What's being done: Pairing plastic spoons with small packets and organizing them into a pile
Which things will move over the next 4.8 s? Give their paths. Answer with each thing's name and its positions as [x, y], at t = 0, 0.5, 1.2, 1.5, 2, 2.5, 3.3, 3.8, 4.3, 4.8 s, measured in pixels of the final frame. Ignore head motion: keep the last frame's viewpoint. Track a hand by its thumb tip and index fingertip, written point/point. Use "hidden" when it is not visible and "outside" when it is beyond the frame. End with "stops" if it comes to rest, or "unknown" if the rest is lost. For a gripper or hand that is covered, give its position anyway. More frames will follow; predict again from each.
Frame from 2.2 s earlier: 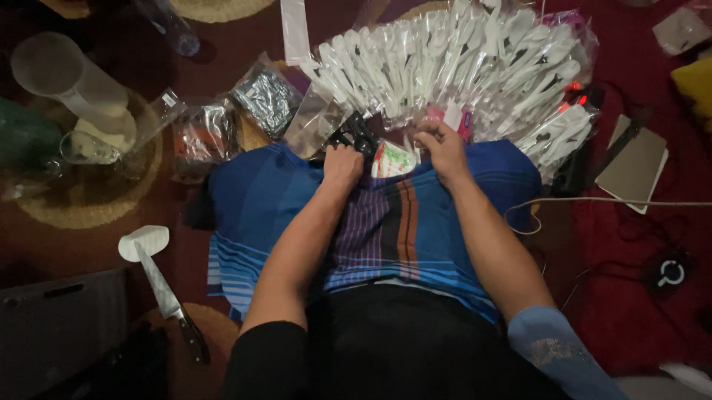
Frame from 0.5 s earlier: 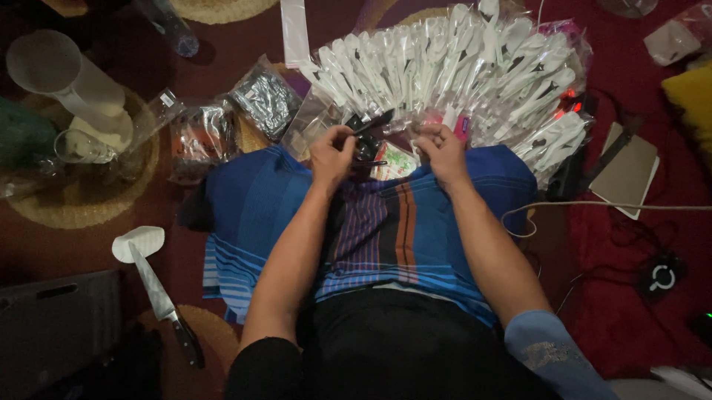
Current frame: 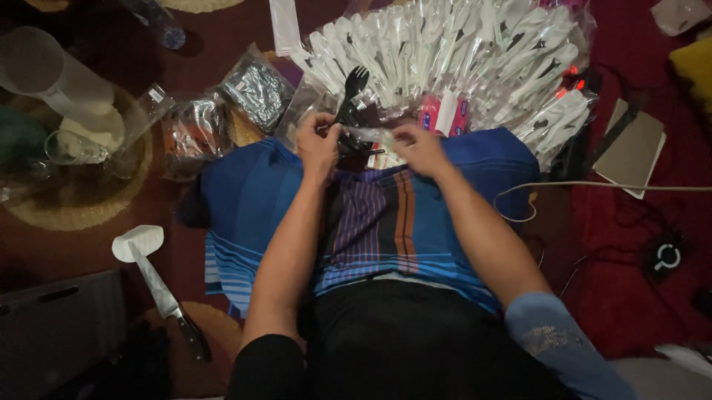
black plastic spork: [347, 98] [339, 98] [340, 132] [350, 131] [343, 129] [331, 130] [375, 140] [394, 127] [398, 128] [403, 134]
white paper napkin: [447, 111] [446, 108] [388, 143] [385, 154] [380, 164] [371, 148] [389, 151] [406, 131] [403, 122] [403, 124]
clear plastic sleeve: [365, 134] [354, 119] stops
left hand: [337, 127]/[333, 116] [342, 129]/[339, 118] [373, 153]/[360, 147] [380, 156]/[366, 148] [373, 148]/[363, 137] [366, 143]/[356, 133] [386, 160]/[376, 144] [381, 150]/[378, 133] [397, 159]/[388, 149] [399, 158]/[383, 141]
right hand: [393, 144]/[395, 130] [423, 143]/[434, 128] [409, 154]/[395, 143] [404, 147]/[392, 138] [403, 141]/[407, 134] [380, 153]/[369, 186] [403, 132]/[394, 123] [422, 118]/[406, 112] [408, 126]/[406, 111] [405, 132]/[399, 127]

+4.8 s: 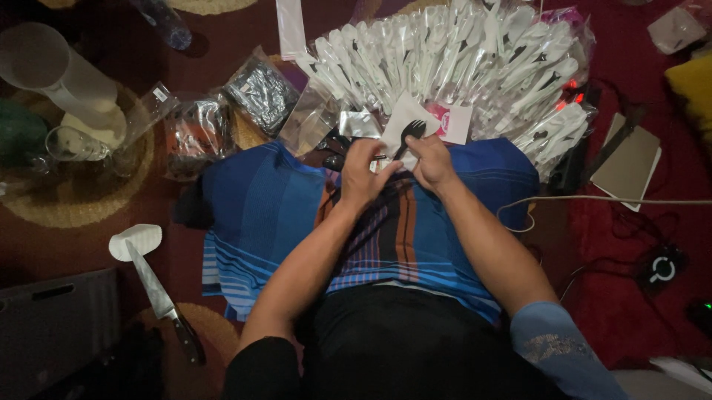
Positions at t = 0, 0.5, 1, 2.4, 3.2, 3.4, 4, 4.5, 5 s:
black plastic spork: [406, 140] [402, 144] [402, 146] [391, 152] [389, 152] [389, 152] [392, 155] [388, 161] [390, 163]
white paper napkin: [407, 130] [403, 138] [406, 138] [389, 137] stops
left hand: [402, 163]/[386, 146] [399, 165]/[388, 150] [400, 172]/[392, 149] [392, 164]/[385, 153] [392, 162]/[384, 153] [391, 163]/[385, 153] [397, 166]/[383, 147] [384, 151]/[379, 147] [386, 153]/[388, 142]
right hand: [407, 138]/[402, 133] [401, 142]/[398, 132] [412, 132]/[413, 115] [399, 140]/[396, 139] [400, 138]/[400, 138] [399, 139]/[407, 136] [392, 139]/[396, 145] [384, 146]/[392, 151] [386, 144]/[392, 146]

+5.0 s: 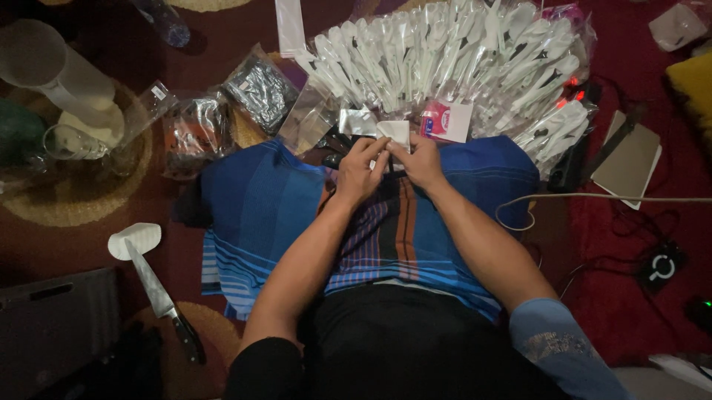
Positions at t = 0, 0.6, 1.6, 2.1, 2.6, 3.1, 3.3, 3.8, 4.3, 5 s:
black plastic spork: [390, 161] [395, 160] [380, 161] [378, 164] [382, 163] [386, 163] [392, 161] [415, 144] [416, 140] [417, 139]
white paper napkin: [393, 136] [398, 136] [385, 149] [381, 150] [383, 149] [389, 149] [393, 149] [412, 142] stops
left hand: [386, 151]/[388, 140] [381, 147]/[376, 136] [378, 149]/[376, 146] [378, 149]/[377, 144] [387, 154]/[386, 136] [391, 160]/[386, 135] [392, 160]/[384, 137] [389, 155]/[387, 150] [402, 170]/[400, 167] [397, 159]/[402, 156]
right hand: [386, 142]/[392, 143] [389, 144]/[394, 143] [387, 152]/[392, 142] [391, 148]/[383, 143] [391, 150]/[388, 141] [387, 152]/[393, 146] [394, 140]/[407, 140] [434, 116]/[443, 126] [427, 120]/[434, 133] [438, 117]/[439, 129]

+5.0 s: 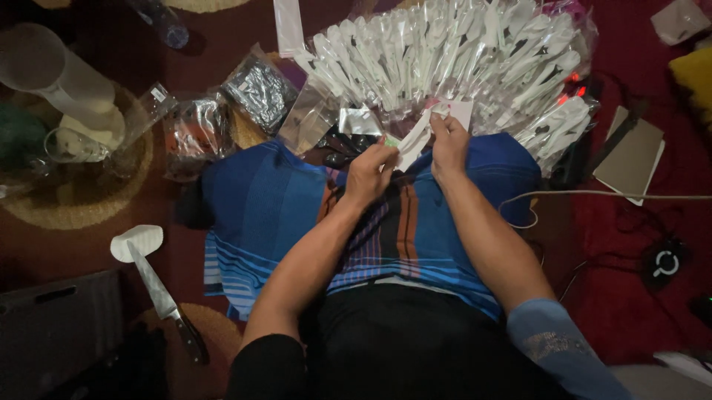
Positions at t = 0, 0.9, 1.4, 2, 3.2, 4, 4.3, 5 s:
black plastic spork: [417, 137] [419, 138] [420, 137] [415, 133] [414, 136] [349, 107] [347, 106] [370, 109]
white paper napkin: [416, 138] [418, 140] [420, 136] [415, 133] [414, 134] [349, 98] [347, 99] [371, 102]
clear plastic sleeve: [358, 121] [358, 121] [358, 121] [358, 121] [358, 121] [401, 121] [419, 99] [422, 117]
left hand: [397, 158]/[402, 154] [401, 157]/[410, 150] [407, 163]/[406, 157] [395, 161]/[399, 151] [404, 165]/[399, 162] [358, 136]/[359, 138] [355, 136]/[358, 138] [368, 140]/[366, 139]
right hand: [438, 115]/[439, 127] [436, 113]/[437, 128] [433, 115]/[436, 130] [435, 114]/[437, 127] [427, 117]/[433, 128] [413, 123]/[422, 116] [407, 118]/[414, 98] [434, 119]/[439, 112]

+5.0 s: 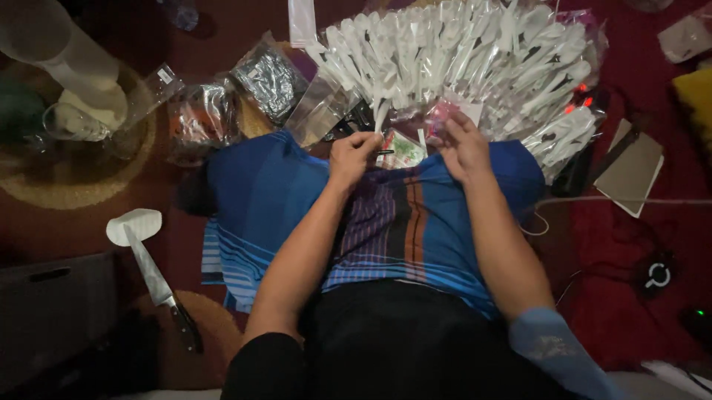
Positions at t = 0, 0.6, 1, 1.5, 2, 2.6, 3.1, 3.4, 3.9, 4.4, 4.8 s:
black plastic spork: [383, 104] [412, 116] [421, 131] [415, 133] [412, 135] [404, 124] [411, 122] [386, 108] [352, 98] [359, 96] [360, 95]
white paper napkin: [384, 98] [414, 112] [424, 127] [418, 128] [416, 128] [408, 118] [414, 116] [389, 100] [351, 91] [358, 87] [361, 86]
clear plastic sleeve: [435, 116] [447, 113] [450, 108] [436, 114] [425, 119] [410, 115] [416, 115] [390, 100] [352, 90] [359, 86] [362, 86]
left hand: [378, 136]/[376, 135] [395, 155]/[392, 153] [398, 163]/[397, 159] [396, 161]/[393, 159] [397, 161]/[395, 161] [394, 155]/[376, 140] [402, 154]/[398, 141] [382, 140]/[380, 132] [357, 125]/[354, 121] [361, 127]/[357, 122] [363, 128]/[360, 123]
right hand: [446, 119]/[451, 112] [457, 106]/[464, 113] [450, 103]/[460, 111] [446, 106]/[448, 110] [429, 120]/[432, 120] [395, 148]/[397, 144] [395, 137]/[399, 139] [413, 126]/[412, 125] [428, 155]/[433, 152] [428, 140]/[432, 143] [431, 140]/[433, 144]

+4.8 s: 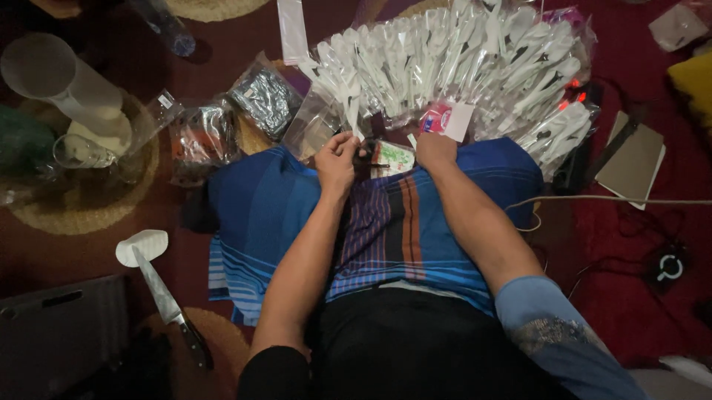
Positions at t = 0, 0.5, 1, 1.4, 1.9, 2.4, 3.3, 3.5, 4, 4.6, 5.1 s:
black plastic spork: [352, 108] [352, 108] [353, 108] [353, 108] [356, 109] [363, 110] [375, 118] [378, 121] [381, 120] [380, 121] [392, 124]
white paper napkin: [352, 99] [351, 99] [351, 100] [352, 99] [355, 100] [361, 101] [373, 109] [378, 112] [379, 111] [379, 113] [392, 116]
clear plastic sleeve: [352, 99] [351, 99] [351, 100] [352, 99] [355, 100] [361, 101] [373, 109] [378, 112] [379, 111] [379, 113] [392, 116]
thin white toothpick packet: hidden [410, 147] [393, 146] [379, 160] [378, 158] [380, 155] [381, 142] [383, 138] [384, 134] stops
left hand: [357, 139]/[354, 134] [358, 140]/[354, 134] [359, 140]/[354, 133] [360, 142]/[355, 133] [364, 144]/[358, 133] [369, 146]/[363, 134] [377, 153]/[373, 140] [380, 155]/[377, 141] [384, 160]/[382, 143] [388, 164]/[383, 147] [391, 168]/[387, 157]
right hand: [425, 146]/[428, 150] [422, 144]/[427, 151] [410, 150]/[416, 144] [383, 167]/[383, 159] [383, 165]/[380, 159] [383, 162]/[382, 154] [382, 150]/[392, 144] [382, 147]/[397, 142] [385, 146]/[402, 140] [385, 144]/[404, 140] [406, 126]/[407, 119]

